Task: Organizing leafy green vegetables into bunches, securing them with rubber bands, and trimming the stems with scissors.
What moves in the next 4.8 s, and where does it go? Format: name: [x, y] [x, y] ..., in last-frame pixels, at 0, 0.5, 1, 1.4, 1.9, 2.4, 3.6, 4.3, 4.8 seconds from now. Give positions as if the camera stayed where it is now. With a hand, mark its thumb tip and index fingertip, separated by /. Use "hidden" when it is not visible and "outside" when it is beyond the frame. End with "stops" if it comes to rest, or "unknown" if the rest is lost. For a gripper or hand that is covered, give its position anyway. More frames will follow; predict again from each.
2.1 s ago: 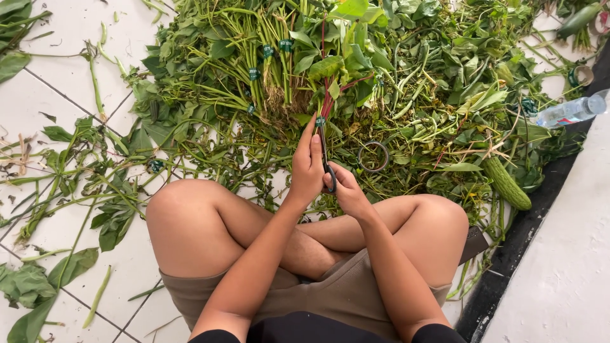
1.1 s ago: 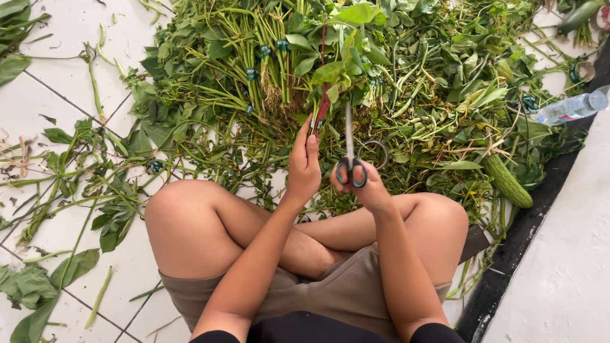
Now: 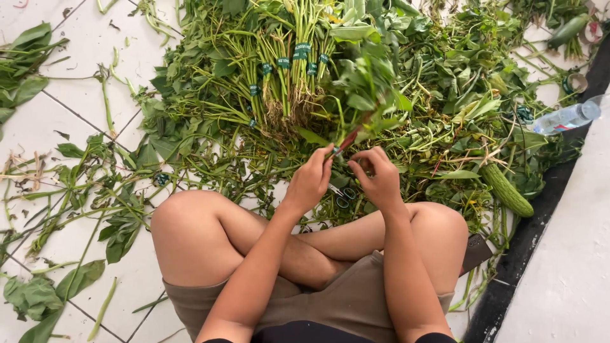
bunch of red-stemmed greens: [364, 110] [384, 141] [396, 148] [387, 151] [364, 130] [374, 130] stops
green tape band: [336, 151] [346, 167] [350, 166] [381, 144] [401, 138] [366, 149] [347, 154] [342, 156] [336, 155]
left hand: [327, 161]/[331, 150] [338, 174]/[340, 165] [346, 178]/[350, 178] [353, 188]/[358, 186] [310, 152]/[308, 150] [342, 159]/[345, 132] [334, 162]/[346, 152] [338, 161]/[338, 155] [332, 157]/[325, 137]
right hand: [350, 162]/[354, 160] [351, 164]/[350, 161] [353, 161]/[356, 163] [393, 140]/[391, 140] [412, 141]/[409, 133] [377, 150]/[370, 142] [359, 152]/[359, 148] [344, 159]/[344, 153] [344, 162]/[339, 151]

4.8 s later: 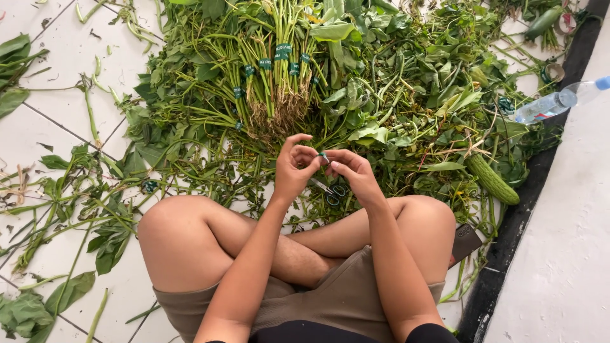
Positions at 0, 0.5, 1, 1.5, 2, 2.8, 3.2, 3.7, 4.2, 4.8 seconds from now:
green tape band: [323, 156] [327, 161] [326, 161] [324, 161] [326, 164] [329, 161] [329, 164] [329, 159] [327, 163] [341, 156]
left hand: [320, 159]/[311, 139] [326, 165]/[323, 149] [323, 166]/[326, 153] [322, 164]/[319, 152] [325, 165]/[323, 167] [328, 162]/[326, 164] [329, 164]/[328, 167] [327, 161]/[328, 163] [327, 170]/[323, 168] [327, 161]/[333, 149]
right hand: [331, 164]/[326, 153] [333, 159]/[329, 156] [331, 161]/[328, 158] [329, 164]/[327, 160] [327, 163]/[328, 164] [331, 163]/[329, 161] [331, 166]/[329, 165] [331, 163]/[330, 152] [331, 168]/[328, 154] [348, 156]/[345, 132]

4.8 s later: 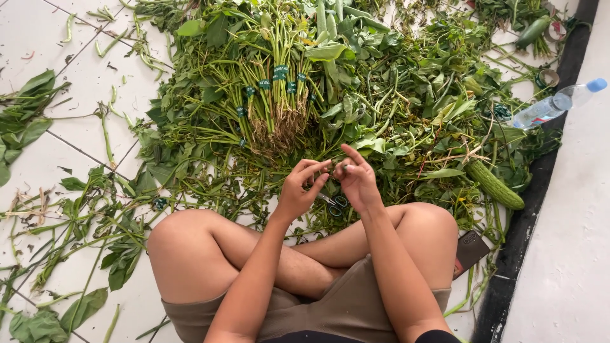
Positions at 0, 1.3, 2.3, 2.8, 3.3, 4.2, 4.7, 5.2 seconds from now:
bunch of red-stemmed greens: [362, 140] [362, 140] [355, 147] [344, 134] [366, 122] [404, 106] hidden hidden
bunch of long-leafed greens: [307, 59] [307, 59] [307, 59] [307, 59] [307, 59] [307, 59] [305, 68] [310, 39]
green tape band: [301, 77] [301, 77] [301, 77] [301, 77] [301, 77] [301, 77] [302, 85] [312, 60]
left hand: [326, 173]/[331, 161] [307, 191]/[293, 176] [310, 190]/[297, 178] [308, 166]/[307, 168] [337, 179]/[331, 154] [339, 187]/[335, 168] [336, 185]/[334, 170] [335, 184]/[335, 171]
right hand: [347, 168]/[344, 145] [352, 160]/[345, 145] [321, 191]/[325, 190] [320, 185]/[320, 189] [345, 158]/[343, 151] [363, 138]/[378, 137] [304, 91]/[316, 97] [329, 65]/[330, 71]

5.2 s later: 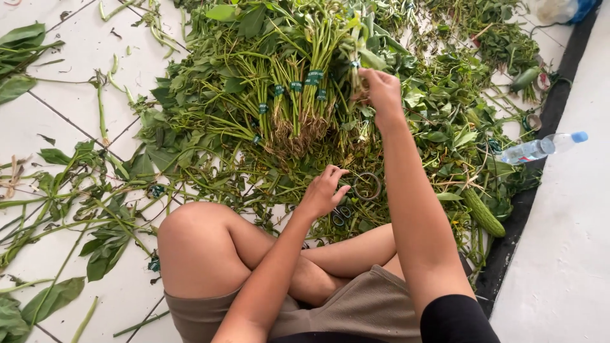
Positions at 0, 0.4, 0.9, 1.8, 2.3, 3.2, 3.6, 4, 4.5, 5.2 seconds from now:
black-handled scissors: [338, 213] [338, 213] [338, 213] [338, 213] [352, 210] [381, 202] [363, 190] [355, 192] stops
bunch of long-leafed greens: [355, 43] [419, 18] [395, 72] [361, 119] [360, 124] [368, 104] [359, 116] stops
green tape band: [355, 64] [430, 24] [370, 126] [345, 159] [333, 164] [335, 149] [339, 153] stops
left hand: [347, 186]/[347, 173] [346, 185]/[345, 170] [337, 167]/[338, 163] [334, 170]/[339, 170] [318, 172]/[325, 173] [319, 158]/[320, 145] [326, 170]/[323, 153] stops
right hand: [361, 71]/[358, 76] [430, 37]/[423, 38] [364, 136]/[359, 135] [356, 178]/[349, 174] [344, 213]/[348, 214] [375, 214]/[380, 214] [366, 195]/[359, 211] [360, 195]/[354, 212] [356, 194]/[349, 210] [354, 194]/[350, 212]

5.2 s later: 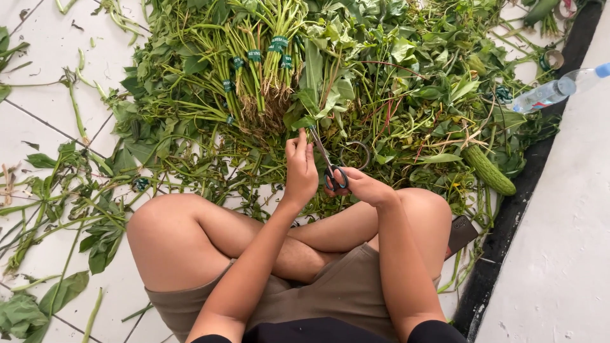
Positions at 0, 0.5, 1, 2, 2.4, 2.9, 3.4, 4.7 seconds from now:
black-handled scissors: [331, 168] [326, 168] [321, 174] [322, 169] [315, 172] [315, 169] [313, 169] [320, 197]
bunch of long-leafed greens: [324, 81] [325, 83] [323, 85] [325, 90] [321, 87] [321, 81] [319, 79] [340, 81]
left hand: [306, 145]/[300, 127] [306, 143]/[294, 111] [303, 149]/[310, 116] [307, 142]/[309, 134] [305, 142]/[311, 142] [305, 143]/[314, 138] [304, 145]/[312, 139] [302, 142]/[305, 143]
right hand: [334, 169]/[333, 188] [326, 169]/[325, 187] [319, 179]/[323, 192] [319, 164]/[320, 188] [311, 170]/[312, 192] [311, 167]/[306, 187] [311, 169]/[306, 188] [325, 194]/[343, 194]

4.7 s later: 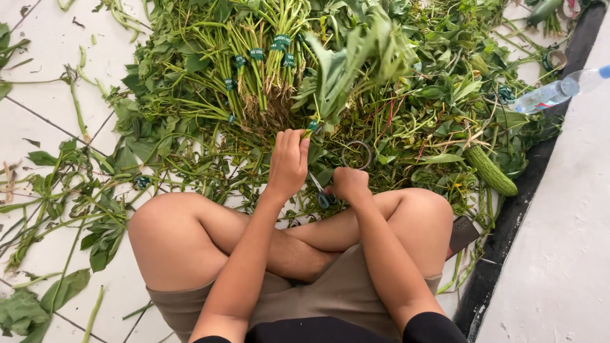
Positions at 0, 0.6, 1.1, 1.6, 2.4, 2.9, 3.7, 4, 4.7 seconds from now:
bunch of long-leafed greens: [345, 74] [363, 120] [369, 123] [380, 129] [380, 136] [353, 125] stops
green tape band: [314, 126] [324, 148] [330, 154] [339, 153] [358, 134] [341, 139] [320, 142] [320, 133] [316, 146]
left hand: [305, 136]/[308, 137] [317, 154]/[315, 150] [319, 158]/[321, 153] [327, 164]/[335, 156] [309, 151]/[311, 147] [295, 145]/[287, 131] [315, 139]/[316, 136] [316, 139]/[313, 133] [310, 142]/[316, 146]
right hand: [326, 190]/[344, 189] [331, 148]/[330, 145] [337, 149]/[336, 150] [342, 142]/[344, 144] [367, 129]/[361, 117] [348, 136]/[339, 131] [328, 147]/[326, 141] [336, 139]/[332, 128] [318, 150]/[321, 147]

